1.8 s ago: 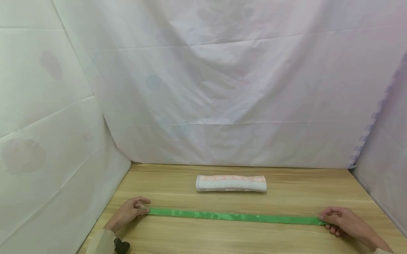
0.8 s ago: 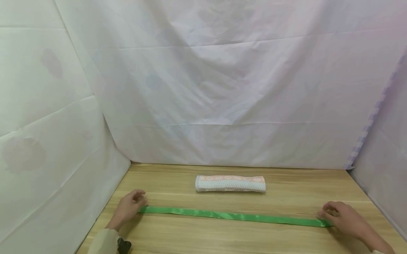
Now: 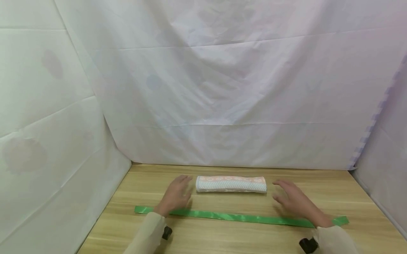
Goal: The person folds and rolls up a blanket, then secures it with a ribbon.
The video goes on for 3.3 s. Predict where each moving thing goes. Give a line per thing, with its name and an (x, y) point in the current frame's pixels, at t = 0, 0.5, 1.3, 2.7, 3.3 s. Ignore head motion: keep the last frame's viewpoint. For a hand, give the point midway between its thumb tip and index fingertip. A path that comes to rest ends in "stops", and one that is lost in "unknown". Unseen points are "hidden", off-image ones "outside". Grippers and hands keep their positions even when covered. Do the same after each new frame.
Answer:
left hand: (191, 186) (210, 184) (223, 184) stops
right hand: (275, 191) (256, 185) (249, 184) stops

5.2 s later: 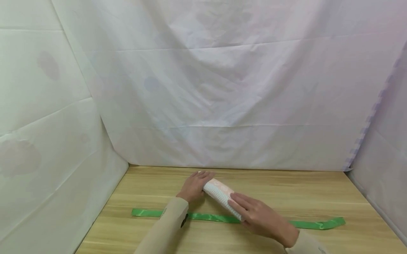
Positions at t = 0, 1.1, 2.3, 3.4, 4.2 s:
rolled white and pink blanket: (223, 195) (232, 206) (235, 213) (233, 215) (233, 216)
left hand: (209, 183) (228, 185) (234, 191) (234, 201) (235, 196)
right hand: (236, 213) (224, 239) (223, 251) outside outside

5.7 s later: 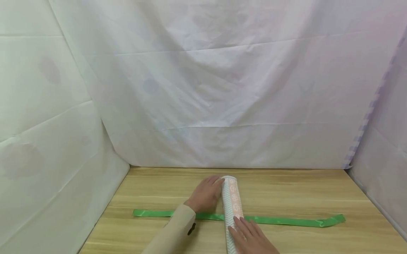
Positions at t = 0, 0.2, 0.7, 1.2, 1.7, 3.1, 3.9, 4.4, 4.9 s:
green satin ribbon: (248, 219) (248, 219) (248, 219) (248, 219) (247, 219) (247, 219) (246, 216) (246, 214) (221, 217)
left hand: (221, 188) (213, 189) (195, 201) (183, 211) (182, 214) (181, 211) stops
right hand: (230, 247) (237, 239) (262, 225) (282, 218) (289, 219) (291, 220) (287, 197) (262, 195) (216, 215)

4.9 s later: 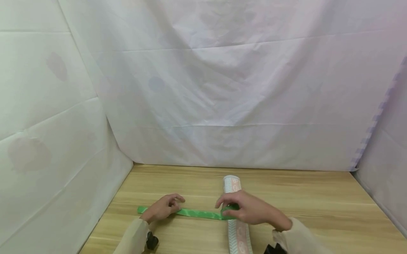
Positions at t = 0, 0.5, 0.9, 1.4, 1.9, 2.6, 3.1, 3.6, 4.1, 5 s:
green satin ribbon: (224, 217) (240, 215) (240, 218) (240, 218) (244, 216) (230, 221) (236, 219) stops
left hand: (182, 207) (182, 207) (182, 207) (183, 206) (182, 202) (196, 186) (214, 189) (213, 199) (220, 225) (214, 223)
right hand: (220, 214) (203, 236) (199, 240) (195, 244) (204, 231) (212, 204) (215, 196) (234, 205) (255, 214) (262, 230)

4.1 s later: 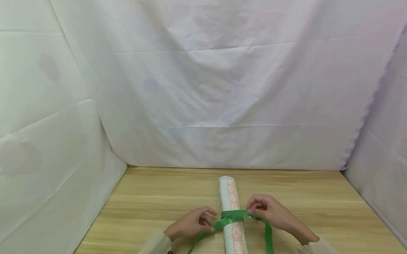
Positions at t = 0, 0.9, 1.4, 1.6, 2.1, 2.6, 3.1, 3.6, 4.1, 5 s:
left hand: (216, 225) (209, 224) (215, 223) (218, 220) (225, 216) (228, 215) (229, 215) (231, 217) stops
right hand: (249, 214) (256, 229) (253, 228) (251, 225) (240, 218) (237, 220) (235, 220) (236, 222) (237, 219) (238, 224)

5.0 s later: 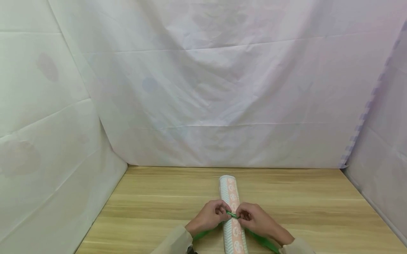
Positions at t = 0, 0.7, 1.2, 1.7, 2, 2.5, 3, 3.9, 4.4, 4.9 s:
left hand: (232, 217) (232, 217) (231, 218) (231, 217) (230, 214) (228, 211) (227, 211) (226, 211) (226, 213) (223, 211)
right hand: (239, 222) (237, 217) (236, 217) (238, 218) (238, 215) (239, 212) (243, 207) (253, 206) (255, 208) (259, 212)

